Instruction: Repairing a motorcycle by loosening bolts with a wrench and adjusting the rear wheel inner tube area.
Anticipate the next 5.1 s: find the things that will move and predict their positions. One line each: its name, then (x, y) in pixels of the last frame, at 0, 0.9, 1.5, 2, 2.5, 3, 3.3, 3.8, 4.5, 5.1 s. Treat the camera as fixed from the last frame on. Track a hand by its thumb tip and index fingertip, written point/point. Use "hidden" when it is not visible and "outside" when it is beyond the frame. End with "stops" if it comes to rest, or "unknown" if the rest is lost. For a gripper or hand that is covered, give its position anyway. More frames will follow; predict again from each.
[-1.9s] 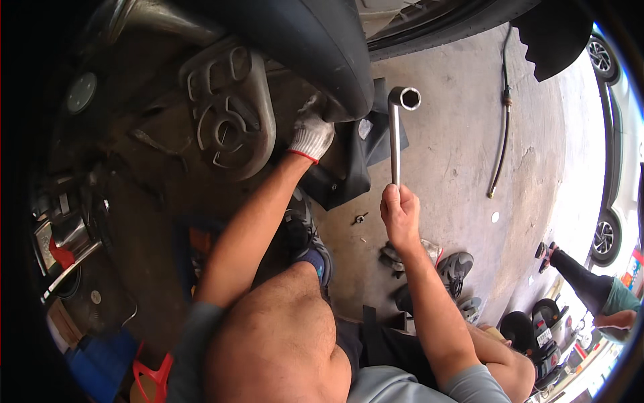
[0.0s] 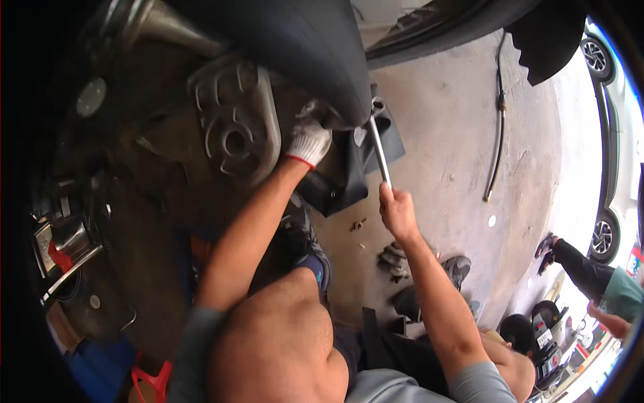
L-shaped socket wrench: (380, 151) (387, 142) (384, 148) (372, 157) (367, 149) (375, 154) (376, 161) (386, 140) (367, 169) (398, 147)
right hand: (382, 183)/(383, 204) (385, 182)/(381, 205) (383, 182)/(380, 199) (379, 184)/(381, 204) (377, 182)/(377, 205) (378, 195)/(377, 215) (378, 196)/(378, 217) (383, 182)/(379, 201) (381, 198)/(385, 214) (387, 187)/(383, 205)

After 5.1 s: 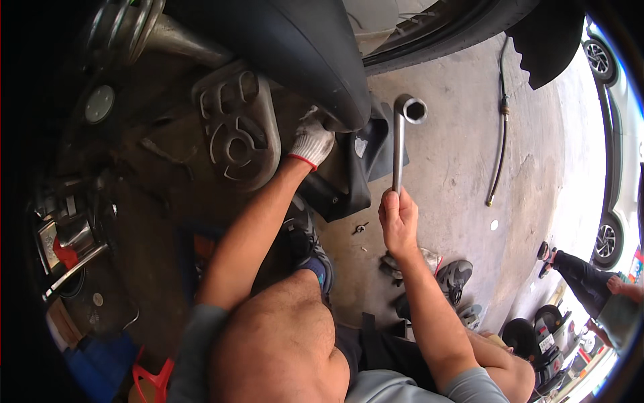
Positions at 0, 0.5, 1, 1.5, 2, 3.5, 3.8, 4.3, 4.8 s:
L-shaped socket wrench: (399, 151) (380, 155) (370, 175) (383, 170) (388, 149) (368, 169) (372, 182) (376, 163) (395, 149)
left hand: (329, 121)/(330, 114) (332, 121)/(333, 115) (336, 119)/(335, 112) (329, 122)/(329, 115) (332, 123)/(331, 117) (333, 126)/(331, 115) (340, 124)/(335, 114) (334, 130)/(328, 122) (325, 139)/(321, 129)
right hand: (387, 191)/(384, 209) (379, 189)/(378, 208) (378, 202)/(378, 220) (382, 198)/(382, 217) (385, 189)/(381, 209) (382, 202)/(384, 222) (384, 208)/(385, 226) (381, 193)/(382, 212) (389, 188)/(387, 210)

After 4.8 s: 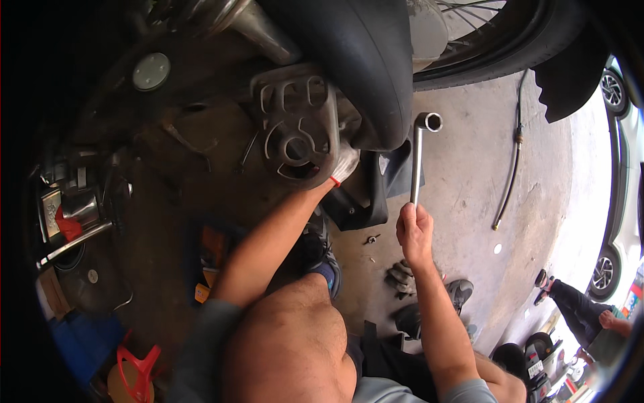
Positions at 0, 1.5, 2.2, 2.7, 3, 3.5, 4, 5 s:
L-shaped socket wrench: (417, 166) (211, 236) hidden hidden hidden hidden hidden hidden
black rubber inner tube: (382, 119) (402, 131) stops
small metal fitting: (371, 239) (371, 239) (371, 239) (371, 239) (371, 239) (377, 235) (349, 252) (351, 274)
left hand: (348, 148)/(345, 138) (223, 249)/(227, 248) unknown
right hand: (407, 203)/(402, 224) (351, 238)/(349, 237) (415, 251)/(411, 251) (379, 259)/(383, 255) (377, 252)/(382, 247) (382, 242)/(383, 234) (353, 249)/(356, 240) (358, 267)/(359, 260)

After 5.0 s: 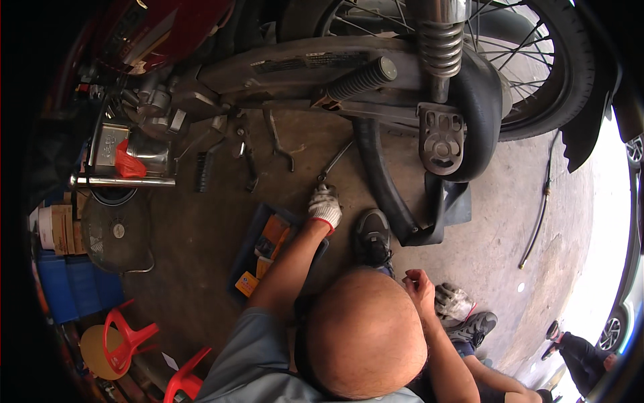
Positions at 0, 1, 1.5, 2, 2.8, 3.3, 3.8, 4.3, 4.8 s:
dirty work glove with red cuff: (452, 301) (446, 301) (487, 236) (506, 250) (498, 236) (504, 247) (496, 242) (500, 246) (503, 274)
left hand: (331, 204)/(322, 193) (327, 194)/(317, 180) (424, 212)/(422, 199) (509, 250)/(495, 236) (497, 226)/(477, 213) (514, 252)/(494, 251) (488, 248)/(477, 230) (495, 253)/(484, 240) (492, 304)/(488, 292)
right hand: (410, 280)/(411, 274) (464, 307)/(468, 299) (500, 255)/(501, 249) (489, 256)/(490, 245) (493, 251)/(503, 247) (493, 250)/(492, 244) (491, 250)/(491, 241) (474, 257)/(478, 244) (496, 246)/(497, 228)

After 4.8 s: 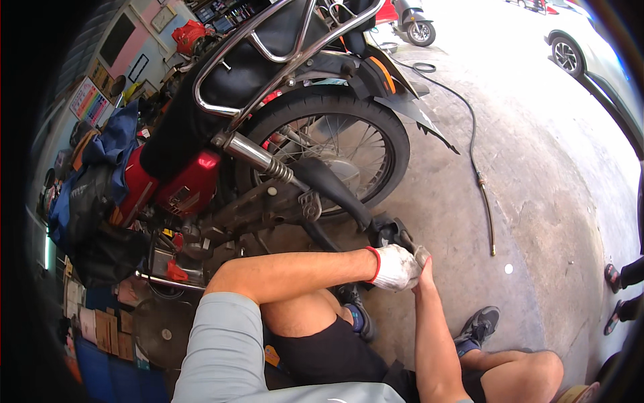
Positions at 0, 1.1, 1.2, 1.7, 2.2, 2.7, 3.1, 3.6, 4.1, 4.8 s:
black rubber inner tube: (354, 210) (354, 210) (354, 210) (354, 210) (354, 210) (360, 234) (375, 225) (375, 175) (384, 182) (346, 256)
dirty work glove with red cuff: hidden hidden hidden (403, 232) (445, 260) (408, 295) stops
left hand: (414, 282)/(408, 277) (435, 229)/(429, 234) (399, 172)/(409, 174) (435, 224)/(437, 230) (405, 253)/(412, 248) (358, 203)/(364, 196) (352, 204)/(358, 199) (376, 226)/(384, 202) (395, 231)/(401, 204) (349, 277)/(359, 269)
right hand: (412, 248)/(408, 236) (438, 222)/(431, 217) (419, 213)/(405, 211) (428, 221)/(425, 219) (466, 246)/(463, 247) (382, 240)/(389, 228) (397, 206)/(400, 199) (378, 146)/(385, 148) (384, 153)/(391, 149) (451, 294)/(451, 284)

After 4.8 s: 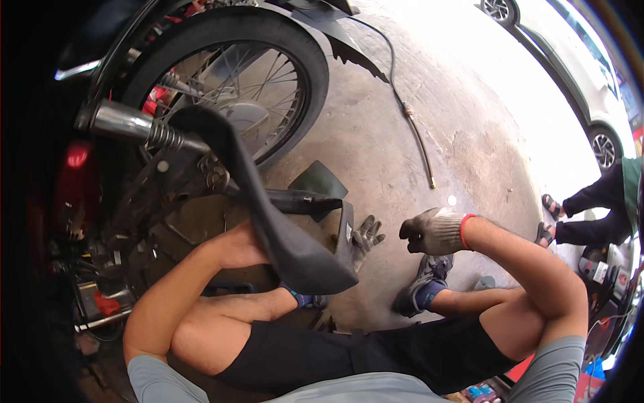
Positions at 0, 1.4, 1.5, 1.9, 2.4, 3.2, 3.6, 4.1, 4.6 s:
black rubber inner tube: (282, 242) (388, 109) (390, 105) (354, 100) (334, 81) (265, 139) stops
dark square rubber pad: (318, 184) (318, 184) (318, 184) (318, 184) (318, 184) (329, 198) (356, 144) (228, 251) (236, 336)
left hand: (286, 256)/(295, 241) (322, 152)/(331, 141) (311, 160)/(321, 150) (301, 218)/(305, 198) (302, 230)/(298, 226) (243, 236)/(237, 225) (263, 215)/(268, 201) (218, 272)/(214, 263) (215, 333)/(202, 326)
right hand: (412, 244)/(406, 232) (390, 186)/(388, 183) (394, 183)/(392, 179) (371, 224)/(362, 210) (378, 213)/(373, 204) (344, 199)/(352, 193) (369, 170)/(377, 153) (311, 225)/(312, 212) (370, 209)/(372, 207)

